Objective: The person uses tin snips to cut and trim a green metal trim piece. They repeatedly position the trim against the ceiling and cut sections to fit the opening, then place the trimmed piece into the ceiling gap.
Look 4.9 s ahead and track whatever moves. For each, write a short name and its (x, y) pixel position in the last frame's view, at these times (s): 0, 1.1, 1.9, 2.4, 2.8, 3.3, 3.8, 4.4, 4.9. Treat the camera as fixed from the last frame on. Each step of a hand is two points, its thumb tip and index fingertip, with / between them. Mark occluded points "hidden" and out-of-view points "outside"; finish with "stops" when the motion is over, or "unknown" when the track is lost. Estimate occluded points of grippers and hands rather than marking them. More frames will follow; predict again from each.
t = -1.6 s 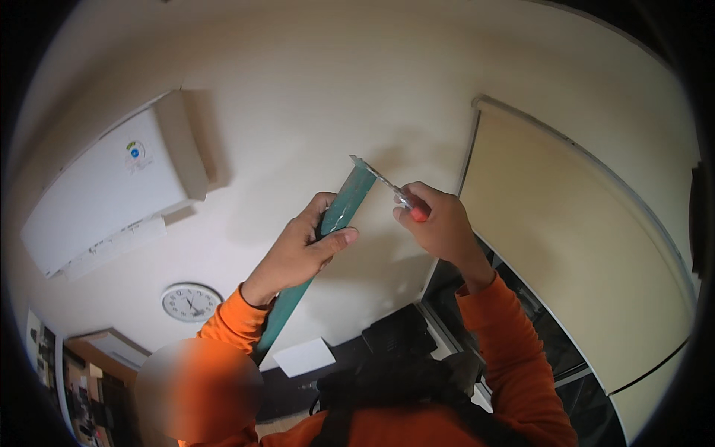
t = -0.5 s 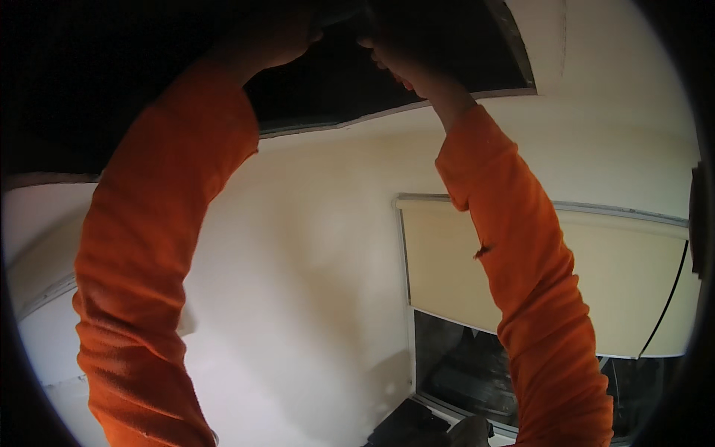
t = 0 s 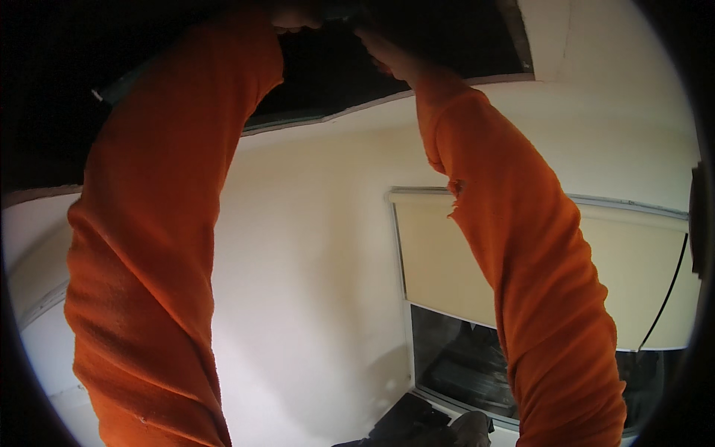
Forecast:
green metal trim piece: (121, 86) (273, 64) (222, 131) (215, 132) (223, 130) (224, 134) (254, 250) (280, 240) (297, 232)
red-handled tin snips: hidden (383, 63) (342, 174) (333, 176) (340, 178) (337, 190) (369, 358) (369, 351) (377, 351)
left hand: (332, 12)/(313, 6) (274, 83)/(257, 66) (267, 146)/(258, 128) (254, 144)/(251, 136) (257, 143)/(254, 135) (246, 147)/(249, 138) (240, 270)/(250, 228) (260, 191)/(287, 231) (271, 186)/(307, 215)
right hand: (368, 15)/(374, 21) (370, 100)/(377, 91) (345, 205)/(355, 210) (337, 206)/(359, 213) (340, 208)/(361, 214) (337, 221)/(354, 225) (360, 378)/(364, 378) (355, 375)/(359, 379) (366, 375)/(360, 376)

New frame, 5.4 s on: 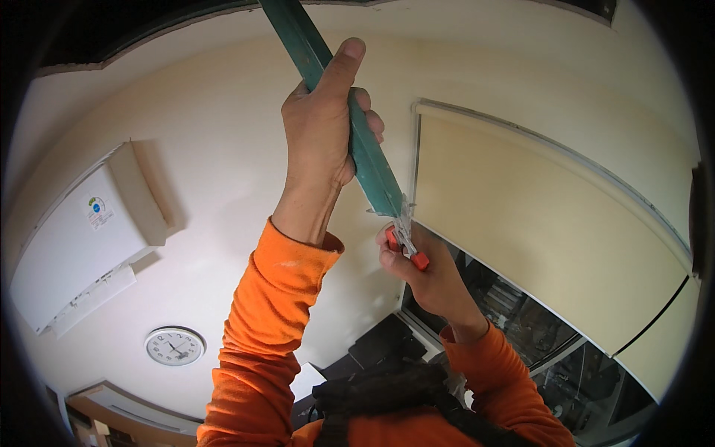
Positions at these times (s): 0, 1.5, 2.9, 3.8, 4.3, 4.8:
green metal trim piece: (341, 101) (363, 91) (355, 95) (357, 100) (341, 87) (357, 98)
red-handled tin snips: (404, 237) (398, 250) (392, 238) (405, 235) (402, 247) (411, 258)
left hand: (357, 46)/(354, 74) (331, 29)/(379, 58) (345, 36)/(357, 67) (337, 49)/(356, 73) (344, 54)/(358, 71) (329, 30)/(358, 51)
right hand: (388, 254)/(384, 248) (386, 279)/(377, 271) (376, 253)/(369, 233) (381, 246)/(383, 252) (393, 270)/(389, 268) (391, 285)/(385, 284)

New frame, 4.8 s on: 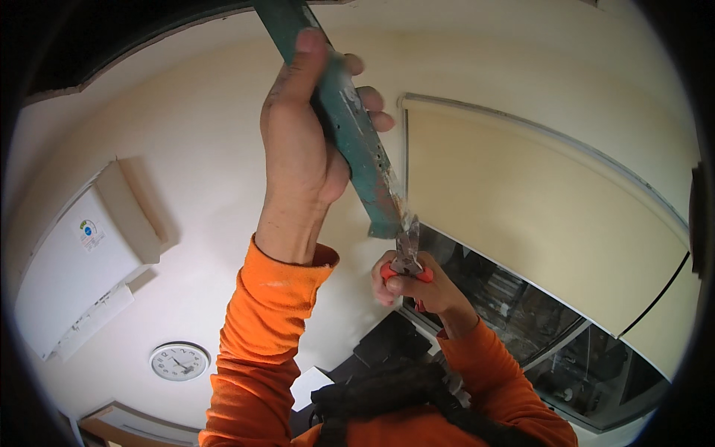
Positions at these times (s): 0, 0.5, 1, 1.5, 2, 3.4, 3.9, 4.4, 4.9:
green metal trim piece: (337, 98) (339, 79) (321, 83) (294, 151) (238, 294) (171, 342) (190, 313) (207, 281) (208, 275)
red-handled tin snips: (407, 258) (401, 245) (407, 248) (414, 267) hidden (341, 323) (317, 328) (325, 339) (337, 324)
left hand: (303, 30)/(336, 49) (374, 57)/(370, 68) (344, 43)/(356, 61) (324, 209)/(330, 211) (263, 322)/(266, 323) (133, 343)/(151, 322) (152, 303)/(181, 294) (185, 276)/(219, 274) (191, 285)/(231, 277)
right hand: (389, 288)/(382, 286) (388, 263)/(390, 260) (397, 261)/(396, 257) (402, 284)/(403, 276) (353, 320)/(351, 305) (340, 319)/(340, 302) (331, 322)/(318, 309) (339, 334)/(331, 322) (345, 320)/(333, 309)

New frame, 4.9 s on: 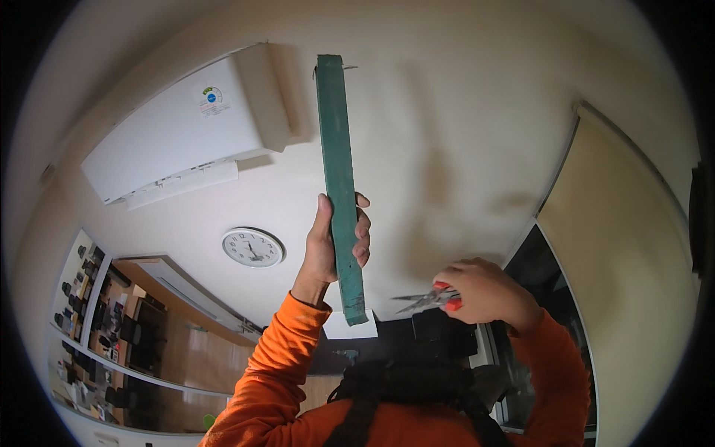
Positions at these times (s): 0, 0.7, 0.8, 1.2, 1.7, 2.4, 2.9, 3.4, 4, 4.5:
green metal trim piece: (341, 190) (357, 205) (358, 207) (360, 218) (353, 220) (351, 231) (354, 244) (366, 239) (357, 244) (350, 252)
red-handled tin snips: (438, 298) (511, 180) (515, 180) (544, 209) (541, 209) (448, 246) (461, 246) (467, 239) (439, 262) (430, 273)
left hand: (318, 193)/(363, 203) (353, 249)/(337, 228) (353, 249)/(335, 228) (350, 247)/(331, 231) (347, 247)/(329, 232) (343, 250)/(323, 235) (339, 250)/(338, 235) (351, 254)/(350, 236) (357, 251)/(345, 245) (346, 250)/(337, 243)
right hand: (447, 299)/(443, 282) (502, 184)/(510, 165) (505, 186)/(511, 169) (506, 204)/(513, 188) (502, 206)/(506, 191) (442, 265)/(448, 251) (462, 264)/(470, 246) (482, 258)/(489, 234) (441, 274)/(449, 268) (428, 300)/(423, 301)

